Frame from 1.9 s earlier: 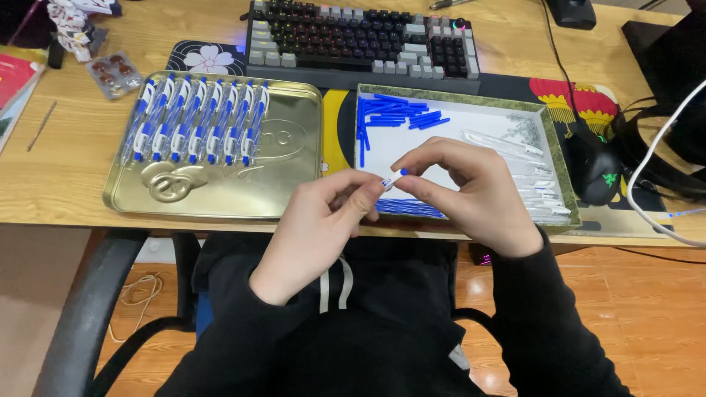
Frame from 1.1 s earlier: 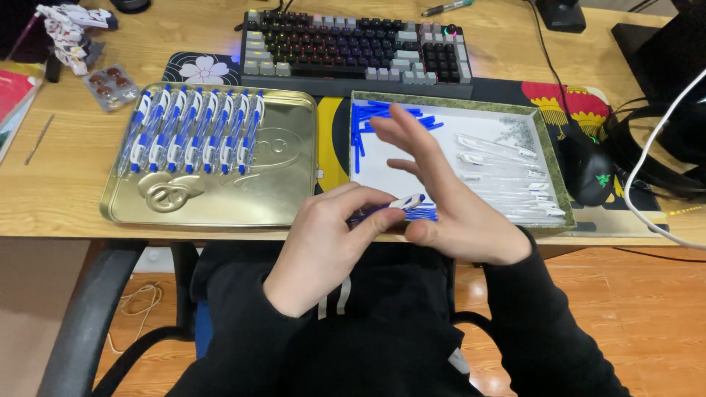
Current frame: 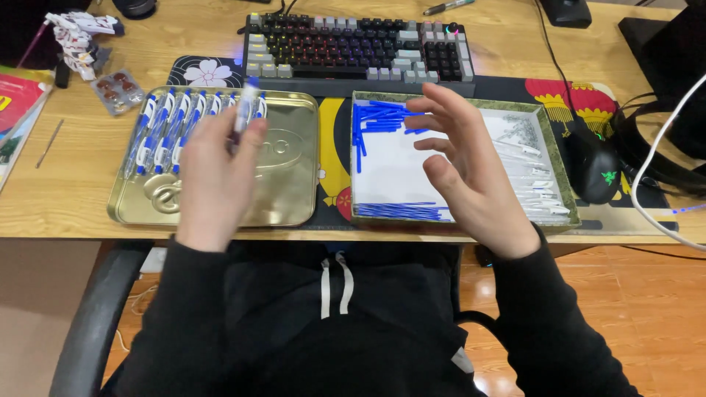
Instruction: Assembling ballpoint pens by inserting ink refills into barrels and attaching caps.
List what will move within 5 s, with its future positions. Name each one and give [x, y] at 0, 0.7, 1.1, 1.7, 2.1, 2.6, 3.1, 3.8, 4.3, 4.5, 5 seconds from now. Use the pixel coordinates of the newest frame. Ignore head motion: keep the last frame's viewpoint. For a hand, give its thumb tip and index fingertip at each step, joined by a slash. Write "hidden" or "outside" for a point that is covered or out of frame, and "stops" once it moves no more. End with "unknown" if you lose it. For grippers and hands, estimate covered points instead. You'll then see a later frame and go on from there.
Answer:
blue and white ballpoint pen: [242, 119] [208, 131] [190, 128] [88, 82] [152, 131] [160, 132] [159, 134] hidden hidden hidden [151, 134]
clear pen barrel with white clip: hidden hidden hidden hidden hidden hidden hidden [500, 154] [500, 154] [497, 156] [395, 171]
left hand: [261, 122]/[252, 139] [211, 131]/[209, 161] [192, 128]/[193, 156] [107, 86]/[108, 77] [144, 142]/[145, 134] [158, 138]/[159, 126] [161, 137]/[164, 125] [166, 133]/[162, 123] [162, 124]/[177, 117] [170, 126]/[184, 116] [393, 159]/[399, 148]
right hand: [431, 160]/[423, 91] [414, 154]/[407, 111] [413, 155]/[406, 113] [414, 156]/[409, 113] [410, 160]/[403, 117] [411, 159]/[401, 120] [465, 121]/[461, 100] [483, 150]/[488, 144] [490, 168]/[488, 157] [492, 162]/[491, 154] [388, 184]/[385, 174]

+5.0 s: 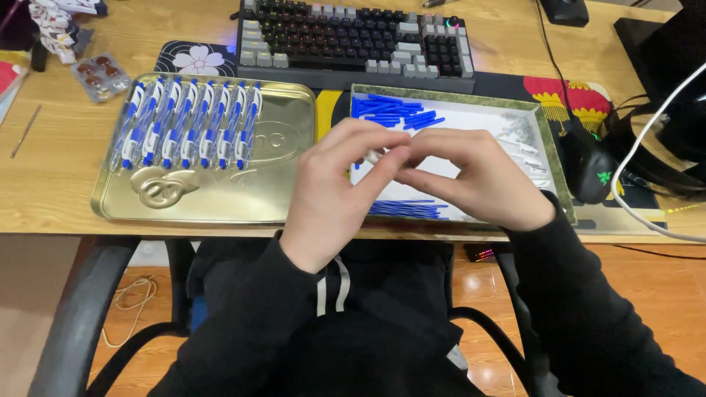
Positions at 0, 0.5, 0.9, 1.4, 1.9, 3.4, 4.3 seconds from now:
clear pen barrel with white clip: [404, 165] [393, 173] [325, 211] [333, 224] [331, 232] [339, 221] [340, 213]
left hand: [404, 153]/[409, 142] [377, 156]/[378, 156] [343, 159]/[358, 170] [363, 173]/[374, 190] [370, 184]/[379, 203] [387, 201]/[391, 201] [390, 209]/[390, 198]
right hand: [396, 179]/[392, 169] [444, 127]/[425, 126] [503, 135]/[500, 138] [501, 128]/[497, 133] [503, 129]/[498, 137] [410, 203]/[402, 201] [398, 204]/[393, 199]

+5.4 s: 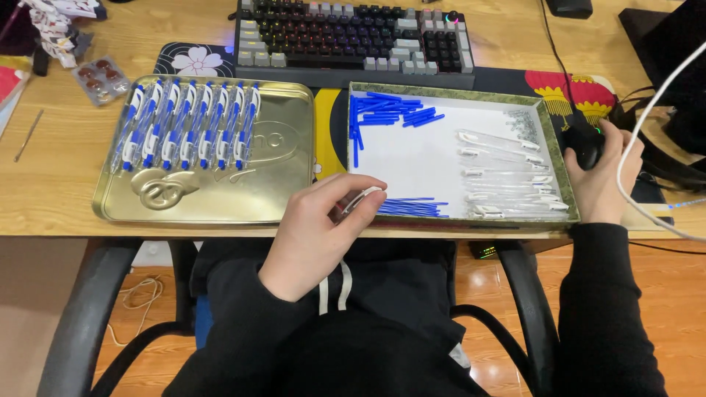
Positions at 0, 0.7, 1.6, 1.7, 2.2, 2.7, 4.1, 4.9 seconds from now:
clear pen barrel with white clip: [340, 214] [337, 217] [335, 216] [340, 219] [337, 224] [339, 223] [321, 209] [324, 205]
thin blue ink refill: hidden hidden hidden hidden hidden hidden [381, 201] [351, 198]
black computer mouse: [584, 144] [577, 146] [584, 164] stops
right hand: [572, 151]/[602, 124] [571, 152]/[586, 133] [626, 138]/[629, 118] [612, 136]/[606, 116] [377, 199]/[375, 194] [377, 204]/[375, 202] [398, 209]/[395, 204] [441, 177]/[411, 147]

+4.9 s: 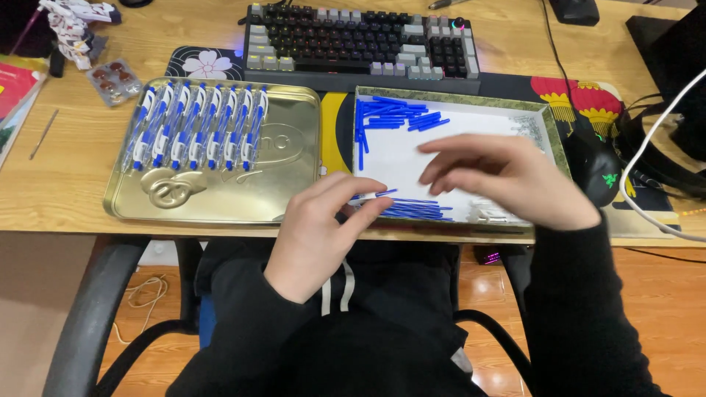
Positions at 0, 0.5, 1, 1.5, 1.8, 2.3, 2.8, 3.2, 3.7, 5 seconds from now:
clear pen barrel with white clip: [328, 206] [320, 205] [322, 206] [320, 206] [321, 206] [326, 207] [326, 203] [335, 206] [331, 200] [303, 204]
thin blue ink refill: [354, 200] [341, 198] [345, 202] [343, 201] [345, 202] hidden hidden hidden hidden [316, 220]
blue plastic pen plunger: hidden [428, 123] [432, 124] [435, 137] [431, 114] [394, 161] [384, 162] [395, 161] [380, 169] [253, 149]
black computer mouse: [595, 169] [595, 169] [595, 169] [595, 169] [595, 169] [595, 169] [595, 169] [595, 169] [595, 169] [588, 154]
left hand: [386, 205]/[385, 191] [374, 199]/[374, 188] [378, 203]/[379, 194] [377, 205]/[377, 194] [377, 206]/[377, 195] [377, 203]/[385, 185] [368, 192]/[376, 175] [372, 192]/[380, 176] [365, 188]/[374, 179] [241, 128]/[267, 194]
right hand: [444, 180]/[414, 150] [563, 110]/[555, 114] [444, 138]/[439, 124] [444, 143]/[444, 140] [442, 131]/[445, 126] [401, 180]/[398, 173] [393, 179]/[389, 171] [377, 181]/[378, 174] [397, 167]/[387, 160] [580, 156]/[600, 134]

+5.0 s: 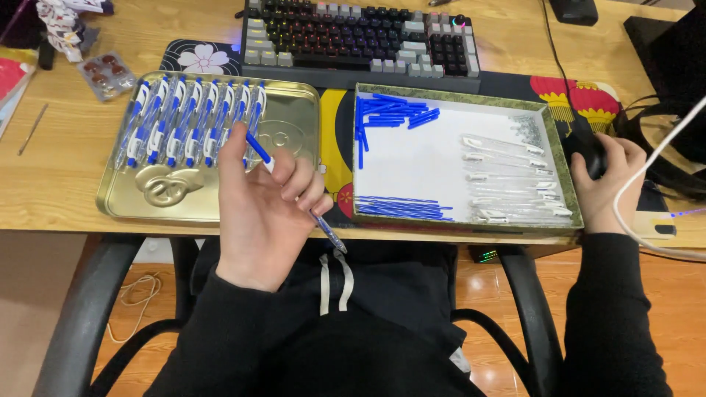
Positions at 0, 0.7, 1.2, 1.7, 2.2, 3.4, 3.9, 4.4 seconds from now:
clear pen barrel with white clip: [306, 204] [316, 207] [321, 206] [323, 205] [324, 209] [305, 221] [239, 172] [202, 77]
thin blue ink refill: [319, 221] [328, 222] [333, 220] [335, 219] [336, 222] [318, 242] hidden hidden
blue plastic pen plunger: [258, 149] [276, 162] [279, 159] [280, 161] [277, 166] hidden hidden [199, 21]
left hand: [242, 125]/[269, 194] [280, 149]/[284, 154] [275, 146]/[290, 156] [275, 145]/[296, 145] [281, 155]/[284, 153] [277, 155]/[271, 188] [191, 101]/[177, 157] [207, 57]/[225, 64]

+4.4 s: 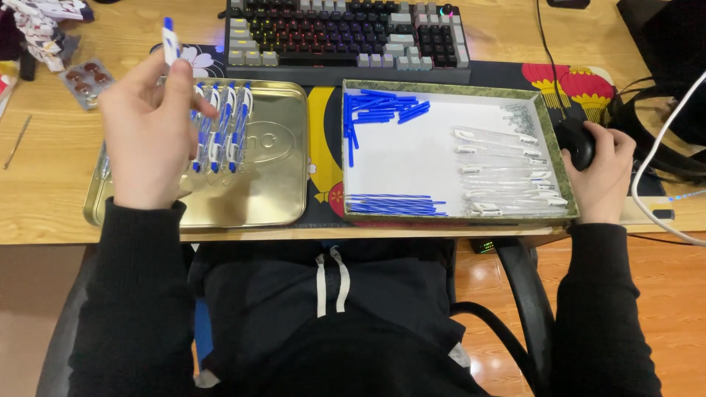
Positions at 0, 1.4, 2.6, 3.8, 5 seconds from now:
clear pen barrel with white clip: [176, 83] [188, 120] stops
blue plastic pen plunger: [169, 24] hidden [208, 81] [206, 75] [206, 75]
black computer mouse: [576, 144] [577, 144] [578, 143] [589, 151] [589, 151]
clear pen barrel with white clip: hidden [507, 185] [507, 185] [507, 185] [416, 169]
left hand: [182, 61]/[202, 67] [191, 121]/[192, 105] [202, 111]/[198, 95] [387, 198]/[395, 185] [402, 182]/[413, 150]
right hand: [568, 153]/[589, 124] [568, 152]/[588, 126] [567, 154]/[590, 124] [483, 182]/[479, 160] [435, 161]/[434, 154]

